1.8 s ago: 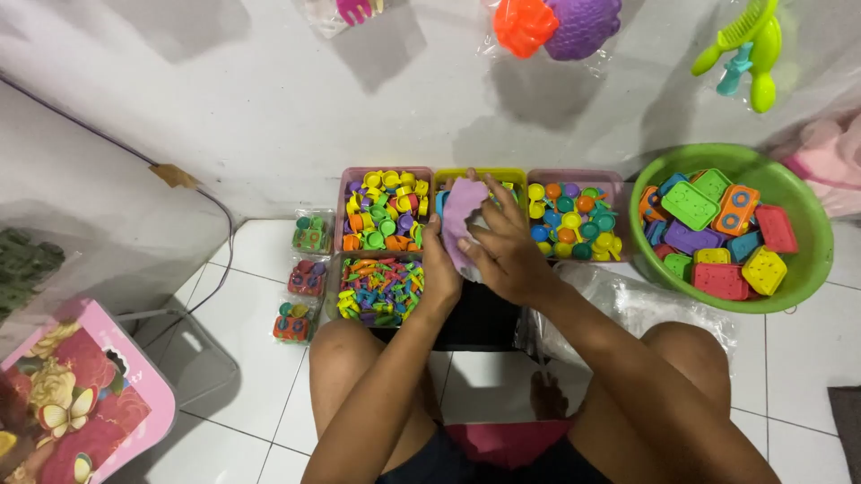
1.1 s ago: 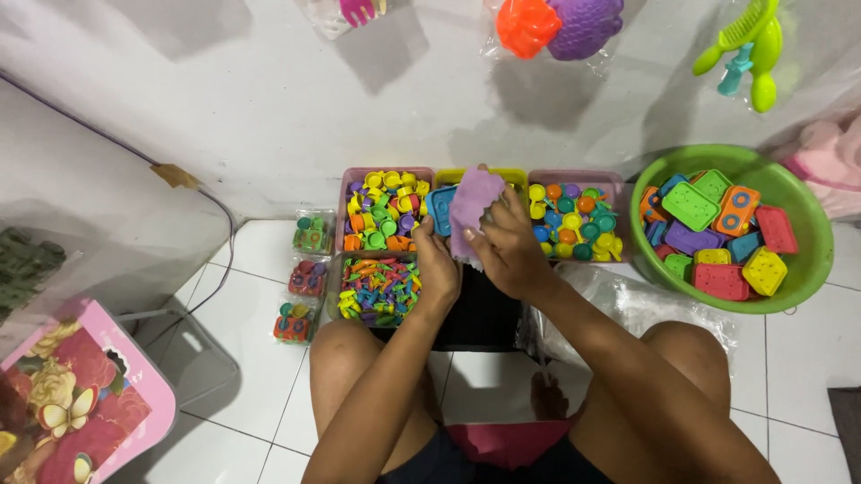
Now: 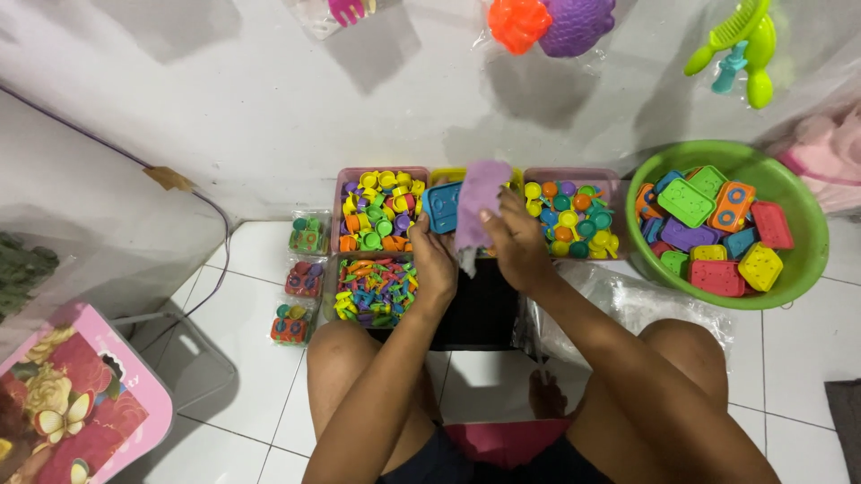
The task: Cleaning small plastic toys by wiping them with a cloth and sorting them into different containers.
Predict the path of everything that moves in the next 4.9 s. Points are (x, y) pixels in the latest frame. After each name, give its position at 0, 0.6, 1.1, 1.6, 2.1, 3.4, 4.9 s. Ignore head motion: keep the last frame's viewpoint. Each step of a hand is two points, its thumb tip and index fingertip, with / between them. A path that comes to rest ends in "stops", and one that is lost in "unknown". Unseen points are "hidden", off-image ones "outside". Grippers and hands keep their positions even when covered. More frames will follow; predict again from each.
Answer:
purple and white cloth: (479, 208) (472, 200) (466, 219) (474, 217) (472, 216) (485, 188) (468, 226)
left hand: (422, 205)/(448, 189) (439, 216)/(454, 198) (447, 224)/(453, 179) (451, 219)/(458, 176) (444, 226)/(459, 201) (442, 220)/(452, 204) (430, 187)/(448, 202)
right hand: (482, 214)/(485, 240) (461, 226)/(484, 243) (474, 225)/(458, 222) (482, 224)/(480, 235) (468, 232)/(475, 224) (494, 205)/(488, 215) (464, 228)/(463, 220)

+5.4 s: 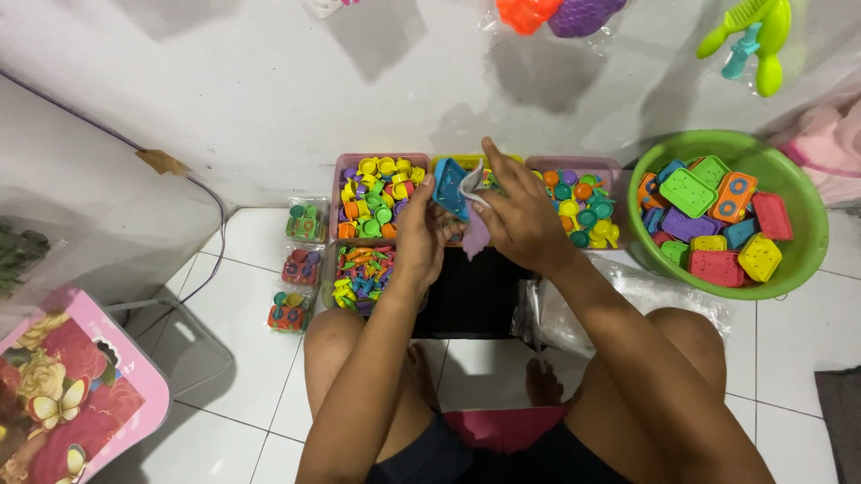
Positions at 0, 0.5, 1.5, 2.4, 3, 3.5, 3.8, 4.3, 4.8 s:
purple and white cloth: (474, 210) (511, 189) (468, 201) (458, 203) (457, 201) (445, 203) (457, 208) (466, 203) (472, 200)
blue toy stove: (451, 188) (462, 189) hidden (437, 218) (455, 226) (441, 212) (433, 204) (434, 206) (443, 207)
left hand: (430, 175)/(447, 193) (459, 188)/(446, 167) (478, 235)/(455, 171) (407, 191)/(446, 182) (428, 187)/(474, 185) (412, 179)/(465, 185) (405, 178)/(457, 188) (393, 178)/(452, 169) (404, 180)/(456, 166)
right hand: (475, 201)/(475, 197) (552, 149)/(539, 148) (471, 236)/(460, 220) (460, 231)/(441, 209) (473, 217)/(452, 206) (456, 238)/(433, 224) (476, 220)/(461, 223) (481, 210)/(474, 216) (483, 201)/(478, 204)

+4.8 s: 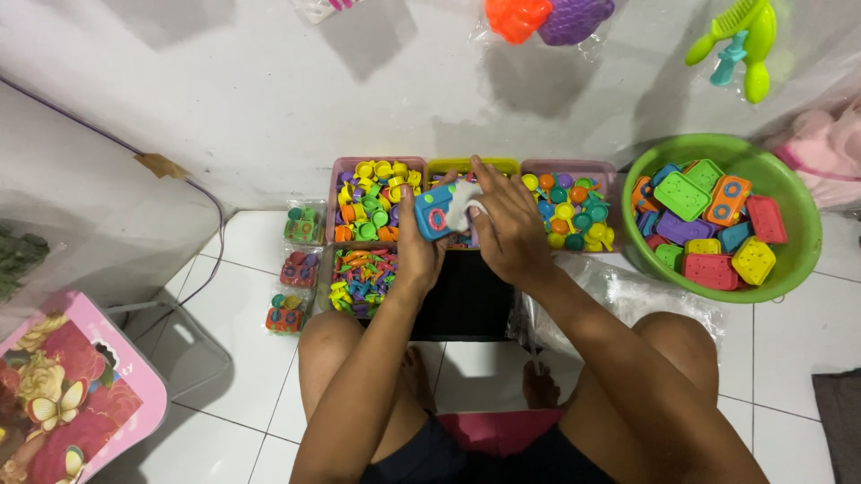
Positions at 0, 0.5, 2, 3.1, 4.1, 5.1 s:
purple and white cloth: (464, 206) (449, 212) (437, 204) (423, 210) stops
blue toy stove: (436, 212) (443, 229) (435, 233) hidden (395, 217) (423, 221)
left hand: (397, 186)/(449, 171) (409, 191)/(455, 188) (404, 205)/(433, 194) (382, 207)/(422, 194) (359, 196)/(405, 181) (419, 206)/(443, 208)
right hand: (476, 206)/(471, 210) (469, 213)/(449, 214) (442, 237)/(424, 208) stops

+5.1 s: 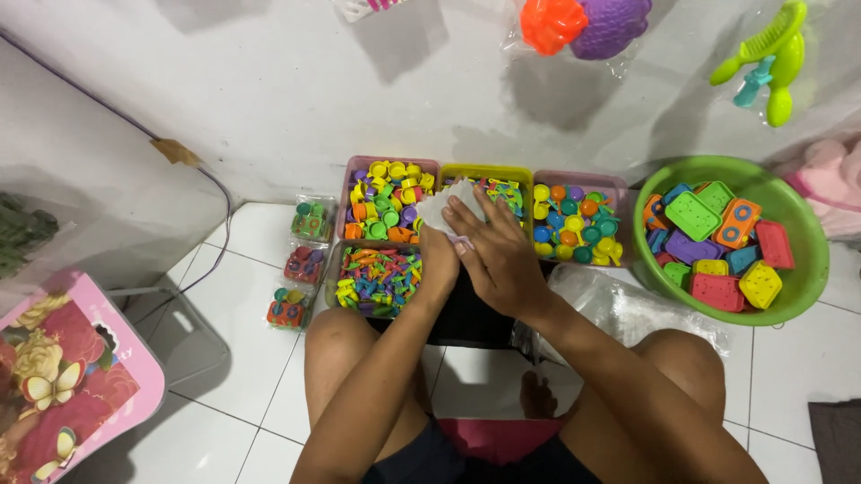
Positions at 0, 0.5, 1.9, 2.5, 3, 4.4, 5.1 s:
purple and white cloth: (447, 210) (463, 197) (444, 224) (530, 197) (605, 164) (421, 216) (373, 209)
blue toy stove: (440, 222) (457, 225) (434, 202) (445, 218) (512, 285) (498, 296) (498, 296)
left hand: (435, 208)/(458, 211) (431, 197)/(467, 222) (387, 199)/(421, 201) (393, 198)/(439, 187) (496, 257)/(507, 271) (503, 251)/(498, 250) (458, 253)/(457, 243)
right hand: (459, 242)/(441, 210) (474, 221)/(460, 190) (447, 260)/(432, 229) (575, 167)/(569, 173) (651, 139)/(634, 164) (571, 160)/(563, 154) (769, 152)/(734, 142)

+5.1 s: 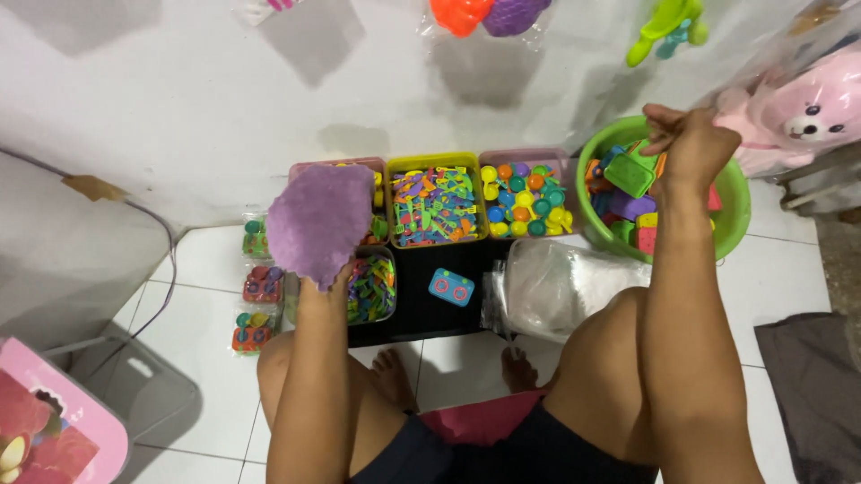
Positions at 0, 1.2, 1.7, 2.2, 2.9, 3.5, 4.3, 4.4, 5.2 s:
purple and white cloth: (320, 221) (352, 225) (350, 225) (398, 235) (450, 264) (430, 237) (440, 249) (442, 247) (453, 242)
small yellow toy pan: hidden hidden hidden (432, 205) (462, 220) (430, 207) (445, 211) stops
left hand: (413, 254)/(412, 243) (363, 278)/(355, 255) (433, 224)/(420, 192) (443, 222)/(427, 184) (455, 233)/(455, 213) (410, 205)/(413, 190) (421, 220)/(438, 203) (420, 226)/(436, 202) (439, 227)/(437, 203)
right hand: (689, 119)/(657, 113) (525, 221)/(522, 203) (524, 216)/(524, 218) (437, 224)/(431, 184) (468, 219)/(467, 215) (443, 230)/(441, 222) (461, 216)/(456, 215) (462, 214)/(457, 213) (466, 206)/(460, 197)

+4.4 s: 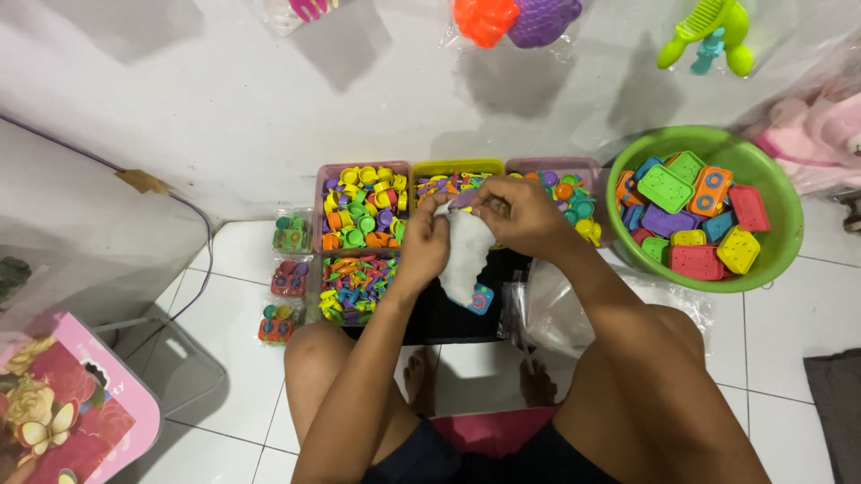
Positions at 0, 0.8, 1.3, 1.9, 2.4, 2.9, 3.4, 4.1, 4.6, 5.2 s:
purple and white cloth: (463, 245) (473, 240) (440, 221) (446, 223) (448, 209) (434, 212) (452, 222) (461, 242) (448, 206) (426, 226)
small yellow toy pan: (467, 208) (471, 204) (430, 199) (436, 195) (437, 197) (420, 193) (431, 191) (450, 186) (467, 193) (432, 235)
left hand: (441, 224)/(458, 200) (460, 225)/(459, 201) (421, 198)/(423, 185) (425, 201)/(433, 188) (438, 206)/(437, 195) (413, 197)/(420, 186) (440, 205)/(448, 206) (446, 211)/(455, 220) (422, 195)/(443, 195) (420, 189)/(441, 179)
right hand: (484, 213)/(478, 211) (488, 204)/(481, 195) (455, 227)/(449, 220) (462, 220)/(455, 215) (456, 215)/(448, 219) (441, 226)/(432, 228) (455, 213)/(449, 219) (465, 199)/(466, 201) (477, 195)/(485, 198) (440, 232)/(442, 221)

